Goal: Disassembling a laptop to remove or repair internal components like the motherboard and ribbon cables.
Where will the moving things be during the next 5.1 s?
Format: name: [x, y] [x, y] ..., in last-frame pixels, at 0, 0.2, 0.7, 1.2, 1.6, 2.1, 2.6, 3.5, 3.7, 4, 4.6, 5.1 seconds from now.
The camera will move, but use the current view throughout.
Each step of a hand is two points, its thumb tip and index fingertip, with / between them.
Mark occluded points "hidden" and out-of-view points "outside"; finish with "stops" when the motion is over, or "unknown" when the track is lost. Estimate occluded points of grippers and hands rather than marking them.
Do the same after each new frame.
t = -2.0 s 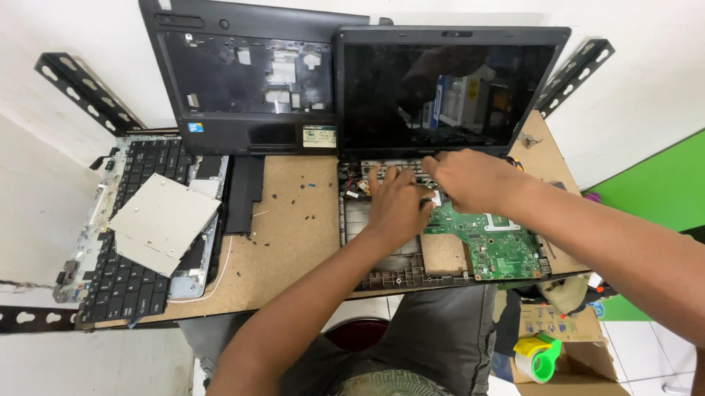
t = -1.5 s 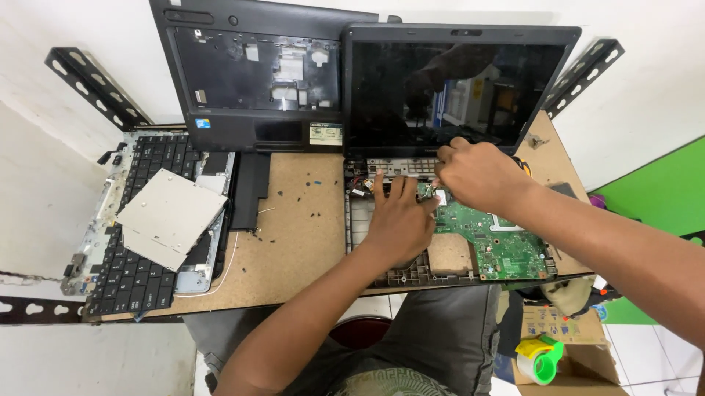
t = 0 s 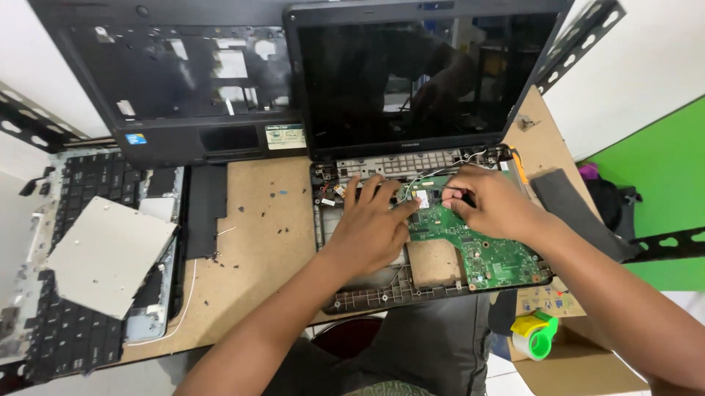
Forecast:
small red-handled screwdriver: [462, 192] [459, 189] [452, 193] [461, 188] [464, 187] [459, 186] [469, 193] [445, 236] [446, 237] [455, 220] [439, 193] [462, 180]
small wireless card with white label: [421, 199] [421, 199] [421, 199] [421, 199] [421, 199] [421, 199] [421, 199] [421, 199] [421, 199] [421, 199] [419, 194] [433, 175]
left hand: [402, 220]/[413, 206] [397, 219]/[412, 206] [401, 218]/[415, 201] [404, 217]/[413, 202] [392, 200]/[413, 175] [397, 201]/[395, 199] [391, 196]/[396, 193] [414, 247]/[426, 238] [416, 248]/[426, 242] [407, 237]/[416, 233] [400, 231]/[408, 226] [397, 233]/[407, 229]
right hand: [448, 201]/[453, 202] [448, 199]/[448, 201] [439, 201]/[436, 197] [443, 191]/[442, 193] [449, 189]/[444, 190] [447, 189]/[440, 191] [458, 195]/[452, 195] [429, 234]/[426, 238] [428, 237]/[425, 239] [426, 224]/[431, 198] [419, 205]/[413, 183] [432, 190]/[429, 166]

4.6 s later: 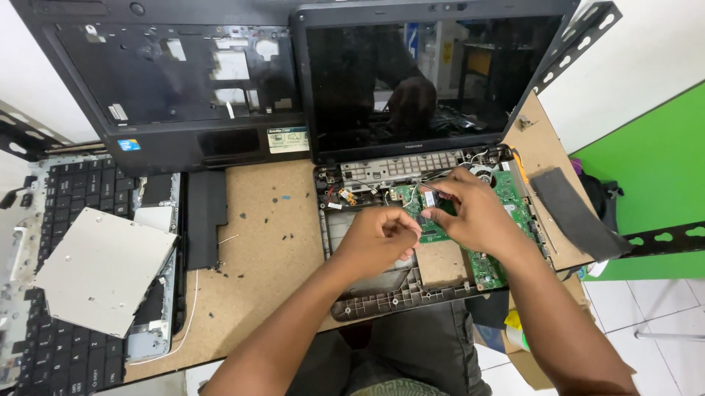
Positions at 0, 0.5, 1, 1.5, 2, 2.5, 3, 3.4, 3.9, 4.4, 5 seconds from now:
small red-handled screwdriver: [449, 198] [474, 186] [482, 212] [480, 225] [474, 230] [454, 197] [448, 193] [451, 195] [448, 195] stops
small wireless card with white label: [428, 199] [443, 181] [454, 211] [450, 228] [441, 229] [430, 199] stops
right hand: [430, 210]/[423, 189] [443, 196]/[440, 173] [454, 224]/[450, 201] [448, 240]/[446, 215] [437, 240]/[439, 218] [434, 213]/[428, 193] stops

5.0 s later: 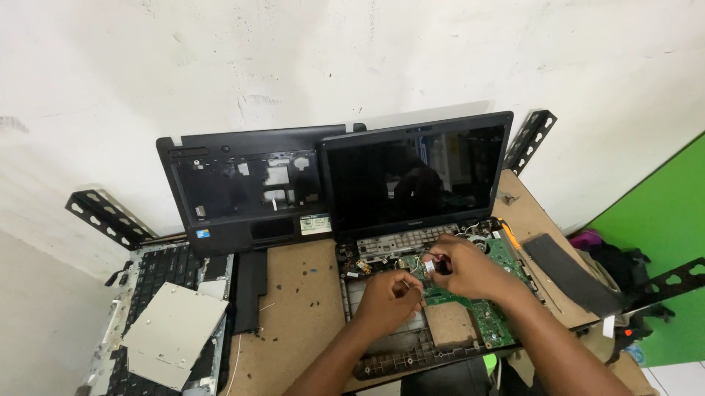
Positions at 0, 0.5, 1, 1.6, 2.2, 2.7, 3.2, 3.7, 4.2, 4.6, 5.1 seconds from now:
small red-handled screwdriver: [442, 262] [436, 264] [432, 258] [435, 255] [439, 254] [433, 248] [431, 251] stops
right hand: [432, 276]/[427, 265] [428, 276]/[425, 272] [422, 268]/[423, 272] [425, 269]/[421, 266] [423, 267]/[425, 268] [421, 268]/[422, 265] [422, 266]/[425, 268] [421, 265]/[422, 266] stops

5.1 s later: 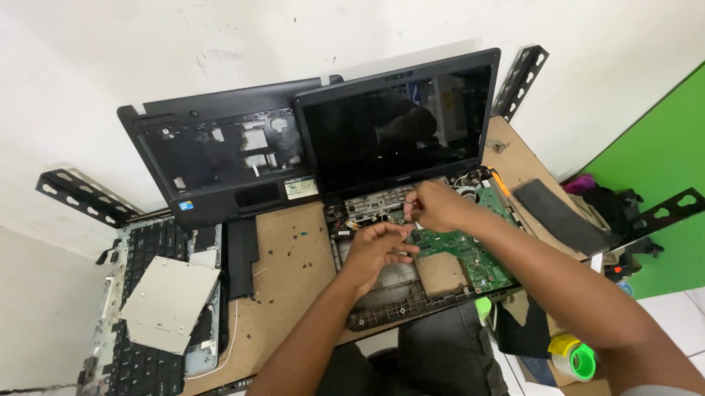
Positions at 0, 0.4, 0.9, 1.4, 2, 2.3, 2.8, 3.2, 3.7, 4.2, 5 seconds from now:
small red-handled screwdriver: [415, 205] [415, 201] [417, 200] [423, 196] [451, 204] [451, 205] [521, 208] [531, 207] [535, 209] [513, 193] [514, 194]
left hand: [404, 233]/[411, 234] [402, 232]/[409, 233] [410, 243]/[414, 240] [409, 244]/[415, 242] [410, 244]/[415, 245] [409, 247]/[415, 248] [407, 247]/[414, 247] [408, 247]/[415, 247] [409, 244]/[416, 244] stops
right hand: [407, 215]/[412, 219] [407, 216]/[410, 217] [409, 216]/[412, 214] [416, 211]/[419, 210] [438, 215]/[437, 214] [438, 217]/[438, 216] [500, 208]/[501, 205] [505, 213]/[506, 204] [518, 210]/[518, 203] [501, 196]/[507, 199] [500, 194]/[506, 199]

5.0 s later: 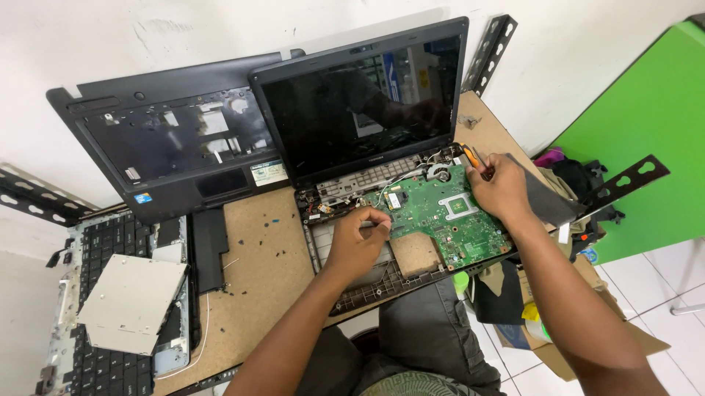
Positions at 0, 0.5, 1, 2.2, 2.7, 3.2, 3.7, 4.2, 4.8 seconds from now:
left hand: [385, 223]/[391, 221] [384, 222]/[390, 223] [387, 224]/[394, 225] [352, 254]/[351, 261] [367, 193]/[372, 194] [408, 179]/[410, 183] [442, 167]/[449, 167] [443, 159]/[440, 165] [442, 165]/[440, 169]

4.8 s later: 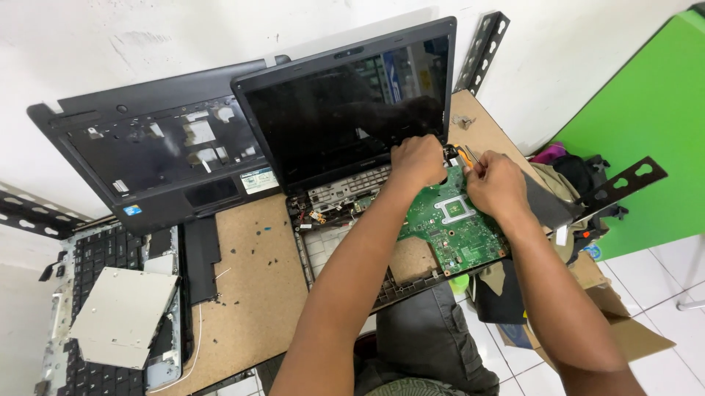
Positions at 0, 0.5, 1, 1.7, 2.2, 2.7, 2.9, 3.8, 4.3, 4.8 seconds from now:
small red-handled screwdriver: [476, 166] [478, 165] [479, 164] [488, 168] [498, 181] [498, 177] [497, 174] [521, 191] [528, 216] [527, 217]
left hand: [436, 165]/[434, 170] [439, 170]/[444, 169] [498, 256]/[471, 171] [496, 269]/[484, 172] [497, 264]/[489, 176] [500, 263]/[481, 183] [499, 262]/[478, 184] [502, 265]/[472, 191] [500, 265]/[486, 188] [501, 265]/[487, 189]
right hand: [471, 176]/[475, 179] [467, 173]/[476, 177] [469, 170]/[476, 176] [477, 174]/[473, 172] [487, 185]/[481, 181] [487, 188]/[485, 184] [485, 186]/[485, 187] [493, 202]/[489, 201] [510, 221]/[502, 225] [508, 223]/[505, 231]

